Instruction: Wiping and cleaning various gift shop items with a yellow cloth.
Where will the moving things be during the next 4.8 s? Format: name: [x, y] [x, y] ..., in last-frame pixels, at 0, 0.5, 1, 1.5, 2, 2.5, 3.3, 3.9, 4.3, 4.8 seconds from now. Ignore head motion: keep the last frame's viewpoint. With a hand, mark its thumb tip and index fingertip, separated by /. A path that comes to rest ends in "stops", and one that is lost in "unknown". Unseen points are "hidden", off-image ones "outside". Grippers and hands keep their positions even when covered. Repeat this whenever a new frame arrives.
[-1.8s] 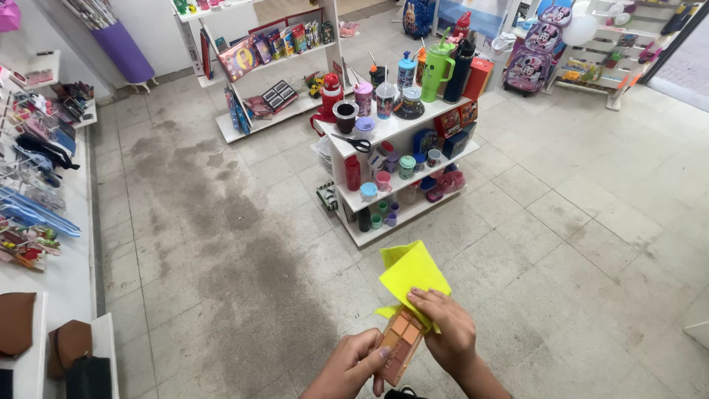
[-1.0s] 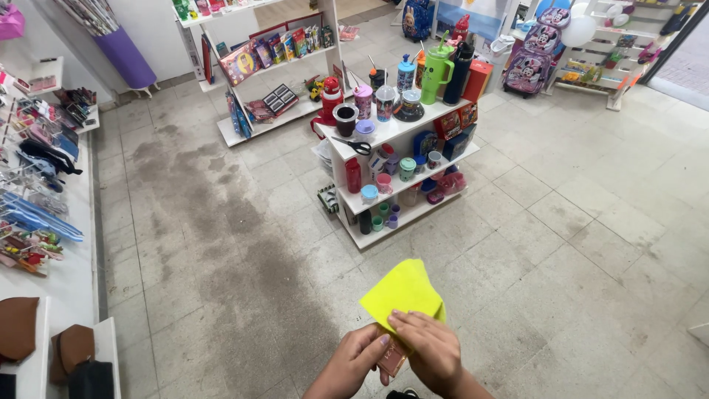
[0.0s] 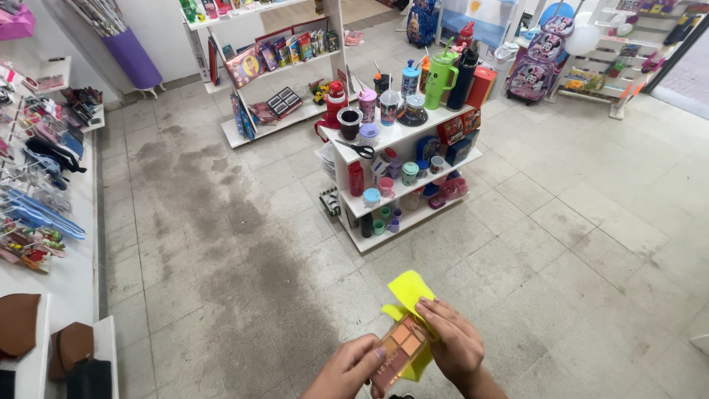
yellow cleaning cloth: [411, 299] [409, 328] [413, 325] [408, 321] [436, 318] [425, 326] [404, 342] [405, 364] [434, 315] [430, 321]
eyeshadow palette: [398, 351] [340, 303] [377, 295] [415, 287] [410, 349] [442, 294] [428, 296] [372, 325] [411, 358] [411, 351]
left hand: [388, 351]/[389, 366] [315, 310]/[326, 324] [389, 351]/[402, 345] [407, 338]/[406, 332] [419, 361]/[416, 350] [408, 361]/[403, 358] [369, 314]/[361, 307] [349, 313]/[345, 308] [420, 370]/[419, 353] [412, 353]/[412, 341]
right hand: [410, 325]/[423, 315] [450, 319]/[457, 313] [406, 318]/[411, 289] [405, 317]/[437, 279] [461, 297]/[455, 290] [436, 307]/[442, 299] [416, 317]/[418, 298] [394, 348]/[406, 349] [458, 299]/[451, 302] [437, 301]/[442, 299]

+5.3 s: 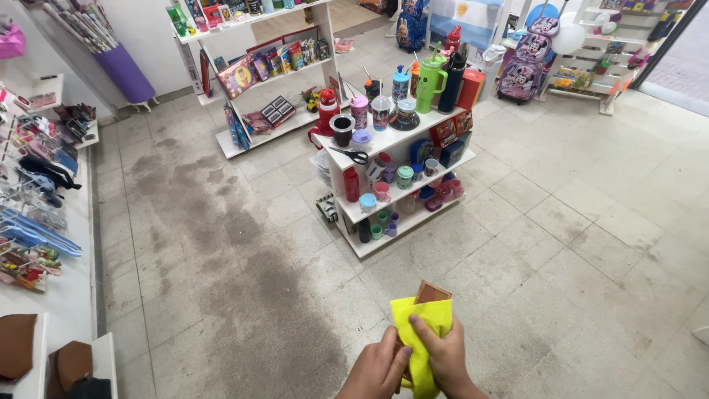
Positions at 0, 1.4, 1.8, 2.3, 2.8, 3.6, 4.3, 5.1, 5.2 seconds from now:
yellow cleaning cloth: [420, 332] [442, 327] [430, 333] [462, 320] [404, 322] [386, 317] [279, 326] [268, 160] [259, 153]
eyeshadow palette: [430, 299] [412, 355] [405, 357] [402, 318] [399, 350] [370, 347] [282, 330] [264, 169] [252, 160]
left hand: [411, 348]/[403, 351] [408, 362]/[395, 361] [406, 348]/[403, 353] [384, 328]/[394, 333] [395, 337]/[407, 326] [357, 345]/[375, 339] [270, 306]/[291, 311] [259, 156]/[262, 165] [247, 149]/[252, 157]
right hand: [411, 319]/[417, 322] [444, 302]/[443, 311] [430, 311]/[430, 310] [483, 294]/[481, 302] [409, 325]/[396, 297] [385, 326]/[384, 308] [262, 346]/[265, 307] [263, 167]/[262, 155] [259, 159]/[254, 148]

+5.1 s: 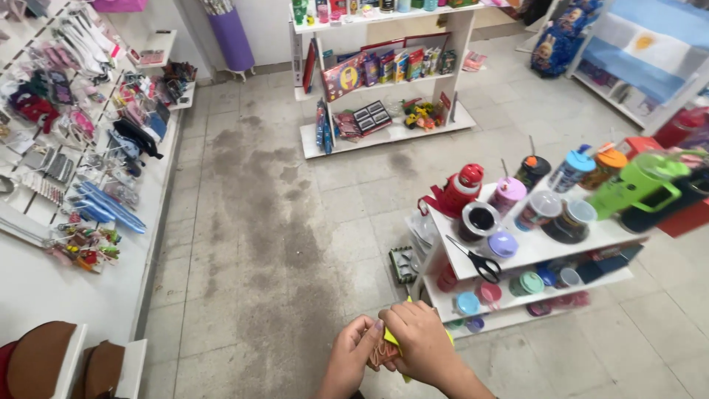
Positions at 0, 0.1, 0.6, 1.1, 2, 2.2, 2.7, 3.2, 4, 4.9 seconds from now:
yellow cleaning cloth: [392, 336] [378, 303] [300, 170] [282, 103] [228, 19] [224, 5] outside outside [212, 22] [209, 23]
eyeshadow palette: [383, 351] [365, 316] [272, 165] [259, 93] [213, 6] outside outside [184, 5] [153, 43] hidden
left hand: [380, 323]/[380, 339] [362, 292]/[366, 306] [256, 154]/[261, 165] [237, 84]/[246, 91] [207, 6]/outside outside outside [187, 6]/[181, 7] [162, 49]/[155, 45] [155, 46]/[150, 43]
right hand: [381, 346]/[384, 323] [375, 312]/[372, 292] [283, 178]/[279, 160] [274, 85]/[274, 89] [226, 6]/[227, 8] outside outside outside [210, 23]/[210, 25] [207, 24]/[207, 26]

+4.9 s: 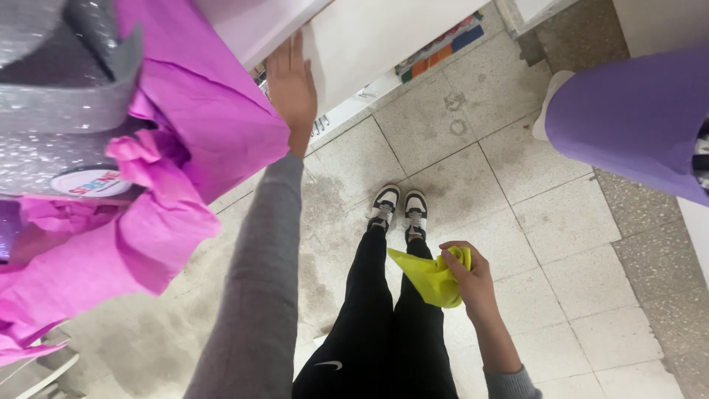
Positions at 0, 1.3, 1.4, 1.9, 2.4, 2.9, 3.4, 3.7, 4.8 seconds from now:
yellow cleaning cloth: [432, 277] outside outside outside outside outside outside outside outside
left hand: [305, 54]/[297, 30] outside outside outside outside outside outside outside outside
right hand: [443, 253]/[440, 251] outside outside outside outside outside outside outside outside

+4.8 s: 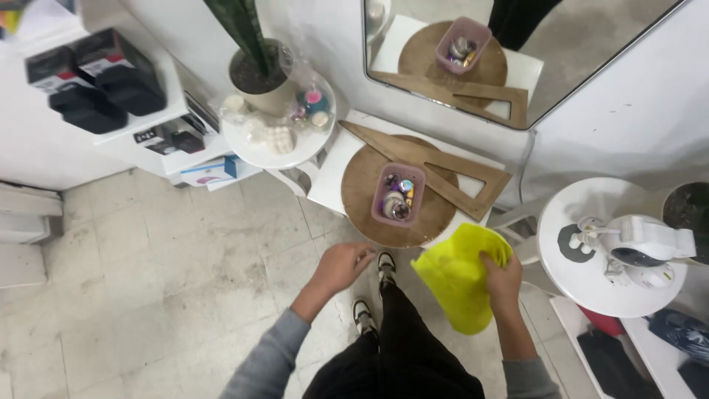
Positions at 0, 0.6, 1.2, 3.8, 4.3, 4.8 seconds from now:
yellow cleaning cloth: [460, 275] [450, 223] [451, 214] [83, 385] [119, 287] [201, 164]
left hand: [374, 256]/[372, 254] [406, 199]/[397, 193] [407, 185]/[410, 183] unknown
right hand: [482, 251]/[491, 244] [458, 230]/[460, 228] [466, 215]/[466, 221] outside/[93, 392] [126, 302]/[145, 289] [221, 177]/[195, 159]

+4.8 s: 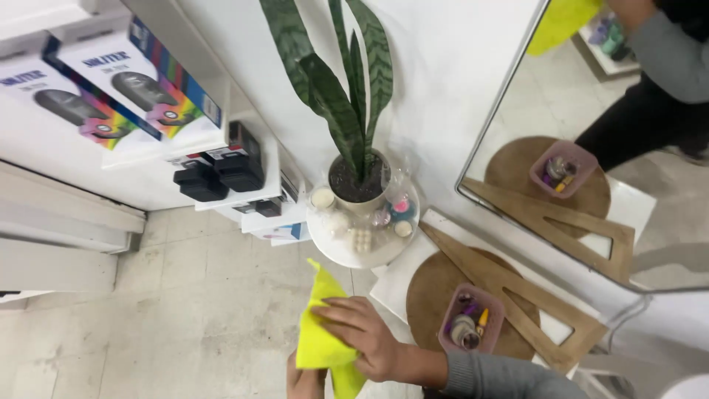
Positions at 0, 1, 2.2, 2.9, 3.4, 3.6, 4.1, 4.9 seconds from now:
yellow cleaning cloth: [327, 332] [261, 350] [401, 355] [416, 333] [402, 307] [411, 297] [424, 311] [446, 326]
left hand: [324, 356]/[317, 340] [290, 335]/[302, 307] [399, 331]/[407, 300] [413, 316]/[434, 295] [406, 295]/[426, 280] [414, 295]/[433, 283] [420, 310]/[447, 302] [460, 310]/[480, 304]
right hand: [347, 360]/[320, 320] [269, 389]/[259, 329] [422, 381]/[412, 321] [413, 353]/[432, 300] [413, 338]/[422, 291] [422, 336]/[428, 288] [440, 313]/[460, 266] [456, 342]/[475, 292]

